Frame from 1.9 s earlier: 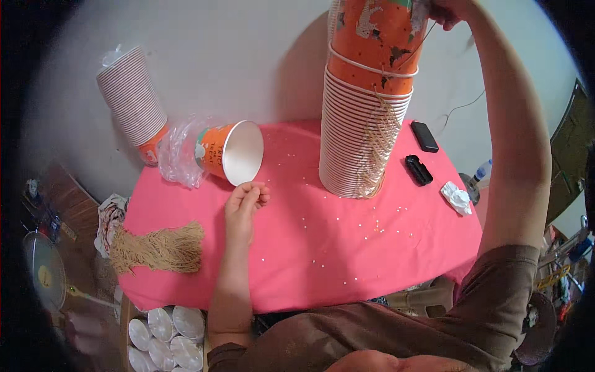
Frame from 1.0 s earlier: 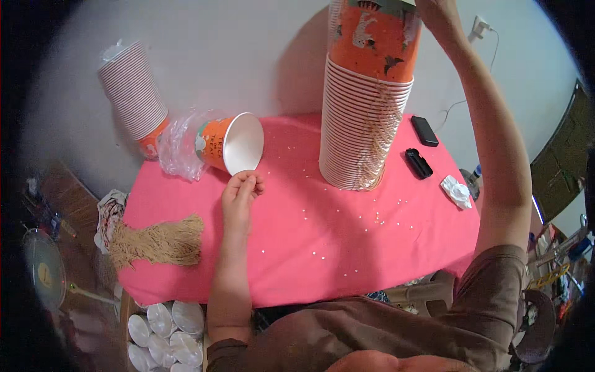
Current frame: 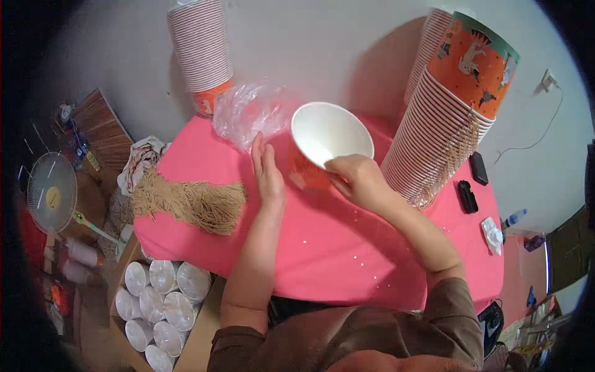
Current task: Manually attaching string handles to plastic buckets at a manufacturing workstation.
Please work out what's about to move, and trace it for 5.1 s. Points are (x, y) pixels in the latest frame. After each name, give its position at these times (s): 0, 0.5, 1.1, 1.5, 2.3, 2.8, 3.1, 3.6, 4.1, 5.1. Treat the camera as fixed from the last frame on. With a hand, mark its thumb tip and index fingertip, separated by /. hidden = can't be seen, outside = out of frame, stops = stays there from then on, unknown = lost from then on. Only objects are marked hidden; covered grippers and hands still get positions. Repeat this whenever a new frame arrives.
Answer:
orange Halloween bucket: (328, 147) (338, 188) (336, 194) (334, 191) (335, 194) (347, 192) (346, 192) (344, 186) stops
left hand: (267, 145)/(261, 135) (286, 149)/(295, 147) (232, 177)/(231, 174) (236, 178)/(232, 177) (311, 248)/(309, 247) (312, 240)/(313, 234) (306, 233)/(306, 223) (325, 234)/(312, 201) (330, 233)/(326, 203) (329, 234)/(321, 204)
right hand: (331, 179)/(331, 170) (361, 230)/(359, 216) (346, 234)/(349, 214) (343, 233)/(349, 217) (369, 227)/(358, 205) (361, 227)/(354, 220) (347, 230)/(339, 214) (352, 218)/(339, 212) (360, 219)/(339, 207) (364, 220)/(342, 208)

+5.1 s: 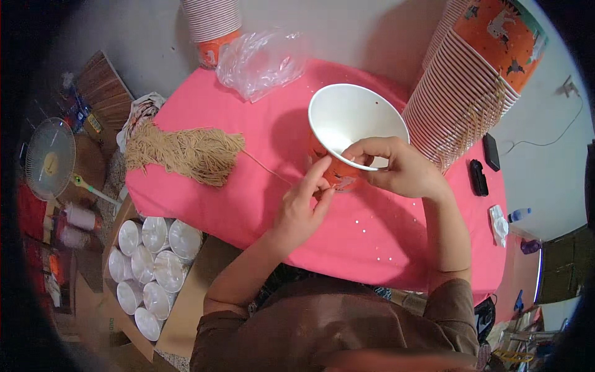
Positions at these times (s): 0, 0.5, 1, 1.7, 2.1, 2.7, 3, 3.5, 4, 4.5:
orange Halloween bucket: (355, 136) (355, 136) (361, 140) (360, 140) (357, 141) (346, 157) (352, 152) (354, 137) (352, 134) (339, 132)
piece of tan twine: (266, 168) (266, 169) (267, 170) (266, 170) (258, 165) (314, 147) (322, 146) (329, 153) (328, 157) (250, 157)
left hand: (331, 193)/(325, 156) (335, 195)/(332, 162) (333, 197)/(327, 161) (336, 201)/(332, 169) (325, 190)/(326, 178) (339, 153)/(344, 130) (344, 153)/(347, 135) (345, 155)/(346, 145) (344, 158)/(346, 147) (314, 166)/(315, 149)
right hand: (371, 179)/(349, 162) (371, 180)/(346, 162) (354, 184)/(343, 171) (355, 184)/(349, 172) (361, 179)/(352, 170) (374, 163)/(368, 159) (371, 159)/(365, 159) (363, 162)/(365, 159) (358, 166)/(364, 160) (354, 170)/(361, 156)

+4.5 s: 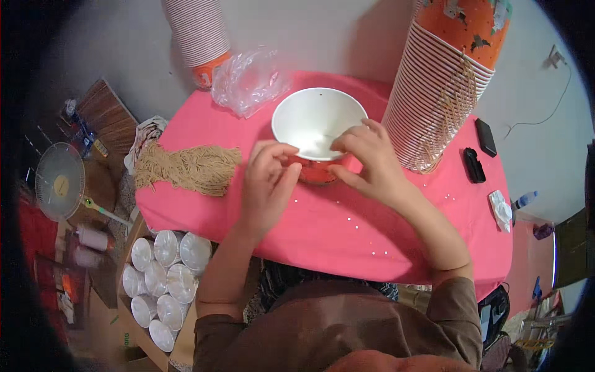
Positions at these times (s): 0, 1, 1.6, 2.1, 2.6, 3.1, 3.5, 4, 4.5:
orange Halloween bucket: (319, 136) (319, 134) (319, 134) (323, 139) (332, 142) stops
piece of tan twine: (242, 166) (264, 193) (265, 192) (253, 179) stops
left hand: (300, 169)/(299, 153) (321, 208)/(319, 178) (320, 204)/(319, 196) (311, 177)/(307, 178) (307, 176)/(301, 177) (307, 175)/(302, 177) stops
right hand: (337, 169)/(341, 155) (324, 209)/(331, 202) (329, 199)/(336, 191) (345, 166)/(345, 159) (341, 174)/(342, 168) (341, 176)/(342, 170) (341, 177)/(343, 171) stops

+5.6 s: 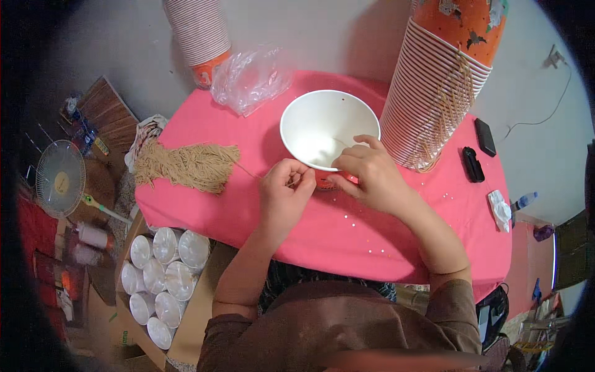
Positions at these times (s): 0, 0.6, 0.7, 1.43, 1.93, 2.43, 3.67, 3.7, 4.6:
orange Halloween bucket: (330, 139) (340, 117) stops
piece of tan twine: (251, 174) (255, 174) (255, 175) (352, 187) (393, 185) (353, 214) (326, 133) (326, 134) (319, 139)
left hand: (309, 172)/(304, 176) (313, 170)/(311, 172) (313, 172)/(312, 173) (259, 180)/(261, 171) (280, 229)/(293, 229) (325, 223)/(336, 216) (311, 133)/(313, 136) (311, 133)/(313, 136) (305, 135)/(306, 134)
right hand: (335, 176)/(341, 171) (333, 166)/(321, 161) (331, 167)/(322, 166) (466, 113)/(463, 109) (521, 135)/(517, 132) (401, 196)/(397, 175) (333, 151)/(334, 138) stops

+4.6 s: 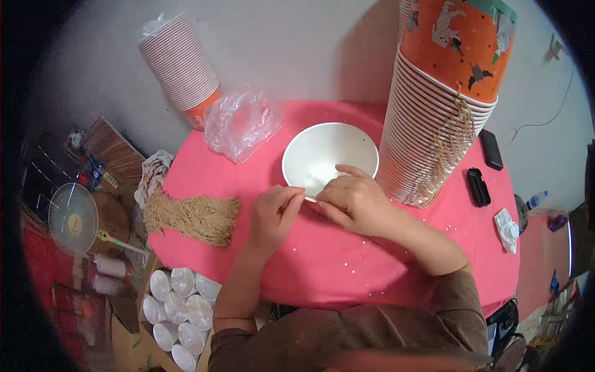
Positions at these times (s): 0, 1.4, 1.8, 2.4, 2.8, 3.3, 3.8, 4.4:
piece of tan twine: (311, 198) (311, 186) (313, 187) (314, 187) (314, 190) (322, 184) (318, 197) (315, 200)
left hand: (297, 194)/(298, 192) (297, 179)/(301, 183) (297, 182)/(301, 185) (300, 186)/(303, 189) (296, 184)/(300, 187) (301, 191)/(303, 190) (302, 196)/(299, 197) (310, 207)/(309, 203)
right hand: (323, 207)/(325, 200) (313, 195)/(318, 183) (323, 190)/(325, 185) (320, 197)/(319, 187) (327, 194)/(326, 190) (336, 184)/(341, 181) (328, 196)/(330, 189) (318, 201)/(322, 195)

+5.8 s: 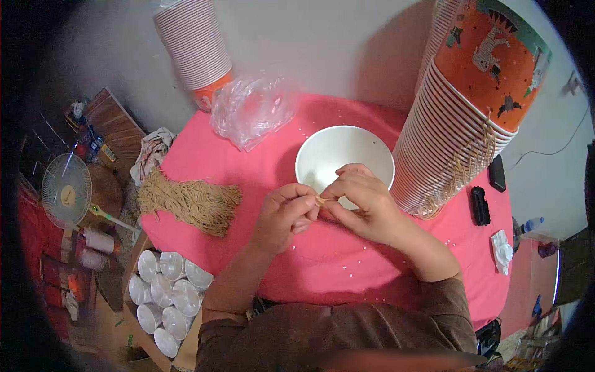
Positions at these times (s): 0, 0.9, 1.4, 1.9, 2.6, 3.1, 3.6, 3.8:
orange Halloween bucket: (345, 171) (345, 171) (345, 171) (345, 171) (345, 171) (332, 181) (336, 193) (336, 193)
piece of tan twine: (321, 200) (328, 188) (332, 192) (336, 190) (369, 177) (346, 179) (340, 196) (348, 182)
left hand: (310, 199)/(316, 200) (306, 201)/(310, 201) (320, 199)/(319, 189) (317, 200)/(315, 196) (325, 216)/(326, 200) (286, 171)/(286, 165) (348, 240)/(359, 222) (329, 228)/(336, 222)
right hand: (328, 207)/(328, 199) (347, 189)/(347, 180) (345, 202)/(345, 187) (361, 195)/(357, 182) (393, 168)/(398, 157) (382, 202)/(380, 194) (366, 209)/(360, 208) (384, 187)/(379, 185)

